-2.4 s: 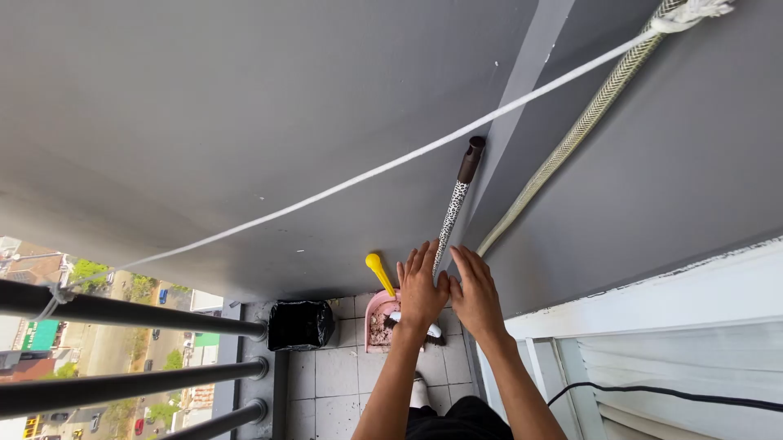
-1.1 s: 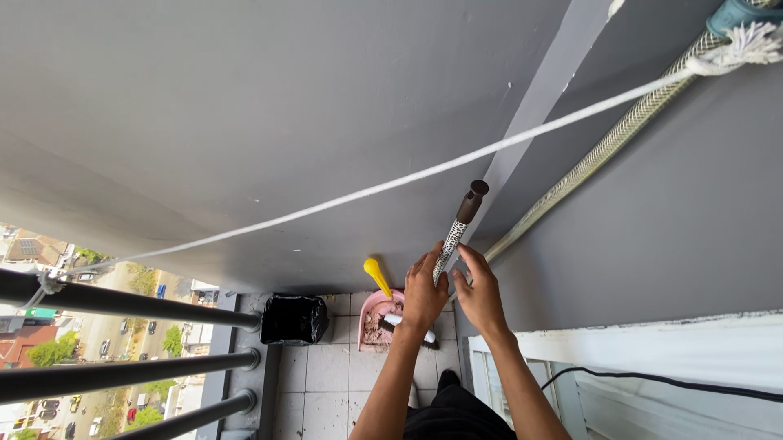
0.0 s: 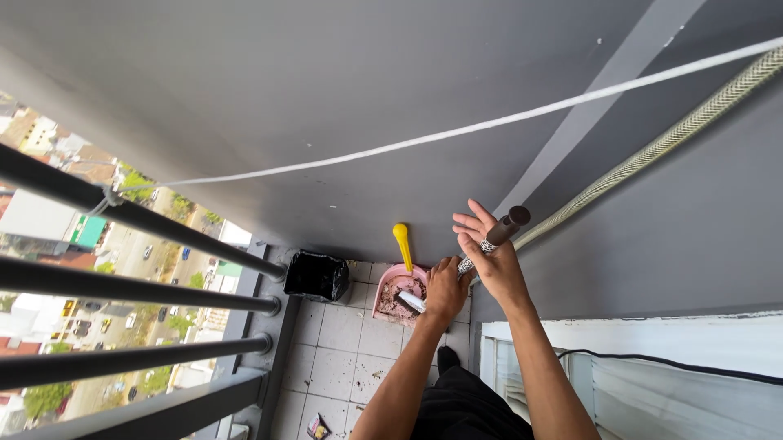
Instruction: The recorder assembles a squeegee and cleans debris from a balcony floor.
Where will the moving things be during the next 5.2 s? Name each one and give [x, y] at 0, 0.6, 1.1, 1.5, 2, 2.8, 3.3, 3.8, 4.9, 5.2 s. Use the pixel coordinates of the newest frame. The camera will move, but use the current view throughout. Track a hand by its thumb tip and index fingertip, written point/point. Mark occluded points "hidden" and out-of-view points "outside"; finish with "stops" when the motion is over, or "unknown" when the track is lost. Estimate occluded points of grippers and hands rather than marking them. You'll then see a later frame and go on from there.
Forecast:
broom with black-and-white patterned handle: [462, 268] [437, 269] [425, 275] [411, 285] [376, 312] [312, 387] [280, 428] [275, 422] [272, 433] outside
left hand: [472, 272]/[460, 262] [448, 274]/[439, 262] [439, 275]/[427, 270] [422, 291]/[414, 263] [386, 306]/[376, 284] [336, 371]/[316, 347] [317, 394]/[275, 377] [314, 388]/[272, 376] [302, 401]/[262, 394] [314, 428]/[273, 426]
right hand: [461, 234]/[469, 201] [438, 233]/[428, 218] [435, 232]/[422, 220] [422, 240]/[410, 222] [378, 274]/[370, 249] [288, 364]/[276, 348] [236, 431]/[222, 399] [224, 433]/[209, 401] [223, 423]/[202, 418] outside

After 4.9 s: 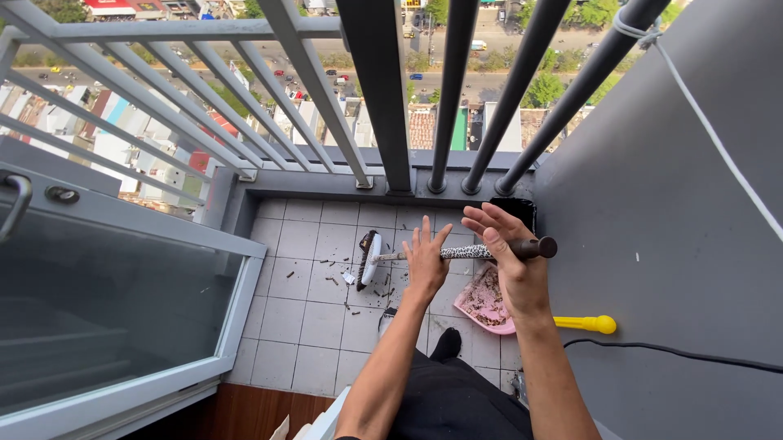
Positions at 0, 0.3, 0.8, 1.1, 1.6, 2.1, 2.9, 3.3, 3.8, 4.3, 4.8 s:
broom with black-and-white patterned handle: [443, 253] [418, 267] [391, 270] [384, 267] [387, 258] [357, 253] [335, 264] [354, 257] [353, 254] [336, 264] [363, 257]
left hand: [443, 259]/[450, 224] [420, 272]/[423, 237] [404, 273]/[396, 243] [399, 266]/[396, 242] [399, 264]/[407, 234] [370, 259]/[379, 229] [350, 270]/[356, 244] [369, 263]/[374, 237] [371, 260]/[376, 231] [351, 271]/[358, 243] [379, 261]/[385, 235]
right hand: [486, 232]/[483, 207] [455, 247]/[449, 224] [405, 253]/[401, 230] [390, 252]/[388, 225] [394, 236]/[393, 212] [373, 222]/[373, 198] [335, 251]/[335, 228] [353, 241]/[353, 217] [352, 233]/[353, 208] [339, 253]/[338, 230] [360, 246]/[358, 221]

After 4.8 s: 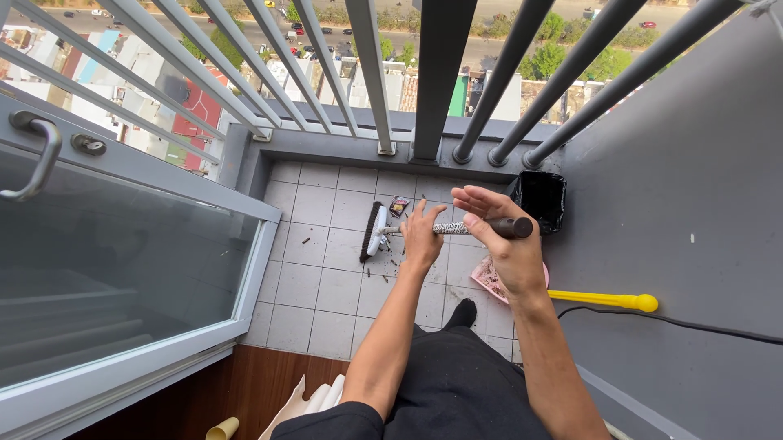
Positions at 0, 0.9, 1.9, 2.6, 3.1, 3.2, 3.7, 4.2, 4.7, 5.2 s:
broom with black-and-white patterned handle: [437, 229] [420, 235] [457, 224] [392, 245] [397, 246] [401, 245] [420, 238] [416, 234] [386, 245] [392, 246]
small purple snack wrapper: [399, 207] [399, 207] [421, 206] [407, 206] stops
left hand: [434, 233]/[444, 205] [418, 243]/[425, 214] [454, 228]/[461, 195] [395, 246]/[398, 218] [405, 244]/[406, 216] [411, 238]/[411, 215] [432, 226]/[427, 207] [424, 233]/[433, 203] [389, 248]/[400, 220] [401, 243]/[409, 219]
right hand: [468, 218]/[466, 191] [460, 223]/[458, 198] [489, 211]/[488, 179] [421, 231]/[421, 202] [407, 244]/[402, 208] [409, 245]/[403, 210] [417, 249]/[406, 214] [430, 239]/[430, 206] [411, 243]/[415, 211] [399, 248]/[400, 215]

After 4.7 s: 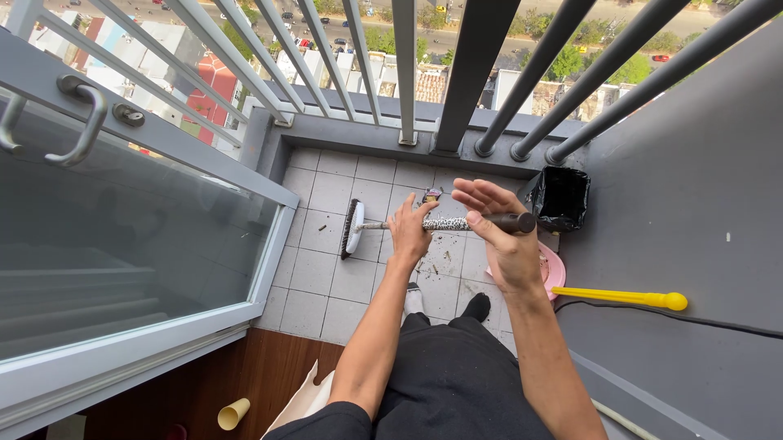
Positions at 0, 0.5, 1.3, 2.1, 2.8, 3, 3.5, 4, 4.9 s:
broom with black-and-white patterned handle: [428, 225] [436, 225] [406, 223] [392, 218] [429, 192] [423, 191] [377, 192] [371, 179] [403, 172]
left hand: [423, 232]/[436, 203] [436, 227]/[446, 202] [414, 229]/[423, 199] [399, 224]/[405, 197] [433, 201]/[443, 177] [426, 199]/[436, 177] [385, 202]/[396, 178] [384, 194]/[395, 173] [415, 183]/[425, 164]
right hand: [470, 218]/[476, 185] [460, 221]/[463, 187] [441, 211]/[447, 174] [410, 211]/[407, 184] [458, 175]/[456, 143] [456, 171]/[456, 141] [399, 171]/[395, 145] [376, 157]/[374, 132] [424, 142]/[430, 114]

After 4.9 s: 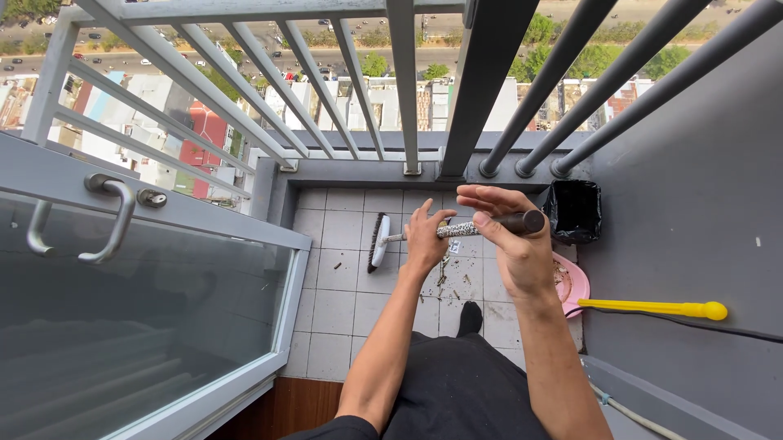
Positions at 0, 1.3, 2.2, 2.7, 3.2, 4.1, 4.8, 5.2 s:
broom with black-and-white patterned handle: [442, 232] [478, 231] [462, 239] [481, 236] [444, 238] [413, 245] [383, 250] [345, 270]
left hand: [446, 231]/[453, 212] [478, 239]/[488, 213] [461, 244]/[467, 221] [482, 237]/[487, 218] [446, 242]/[454, 220] [423, 251]/[425, 227] [397, 255]/[406, 228] [361, 270]/[365, 244]
right hand: [477, 219]/[481, 192] [521, 217]/[528, 185] [490, 230]/[485, 201] [504, 242]/[500, 217] [477, 234]/[475, 204] [427, 252]/[422, 237] [411, 250]/[407, 229] [361, 270]/[352, 251]

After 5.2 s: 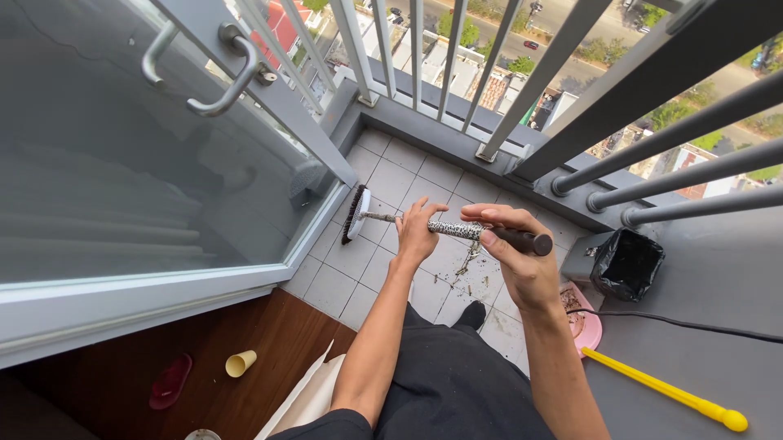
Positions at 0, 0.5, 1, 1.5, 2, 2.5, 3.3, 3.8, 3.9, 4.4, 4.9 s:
broom with black-and-white patterned handle: [433, 227] [417, 230] [434, 218] [419, 220] [436, 227] [467, 238] [381, 278] [346, 285] [346, 283] [352, 271] [346, 286]
left hand: [429, 232]/[446, 209] [419, 235]/[432, 213] [437, 220]/[449, 201] [419, 226]/[434, 206] [433, 230]/[444, 210] [458, 235]/[469, 214] [390, 266]/[392, 250] [360, 273]/[364, 258] [360, 272]/[363, 256] [370, 258]/[374, 243] [360, 276]/[363, 260]
right hand: [484, 239]/[486, 217] [447, 238]/[446, 214] [457, 228]/[459, 204] [463, 221]/[467, 177] [471, 234]/[467, 201] [532, 250]/[532, 217] [418, 283]/[407, 260] [363, 293]/[351, 272] [360, 291]/[348, 270] [371, 280]/[361, 259] [371, 283]/[358, 258]

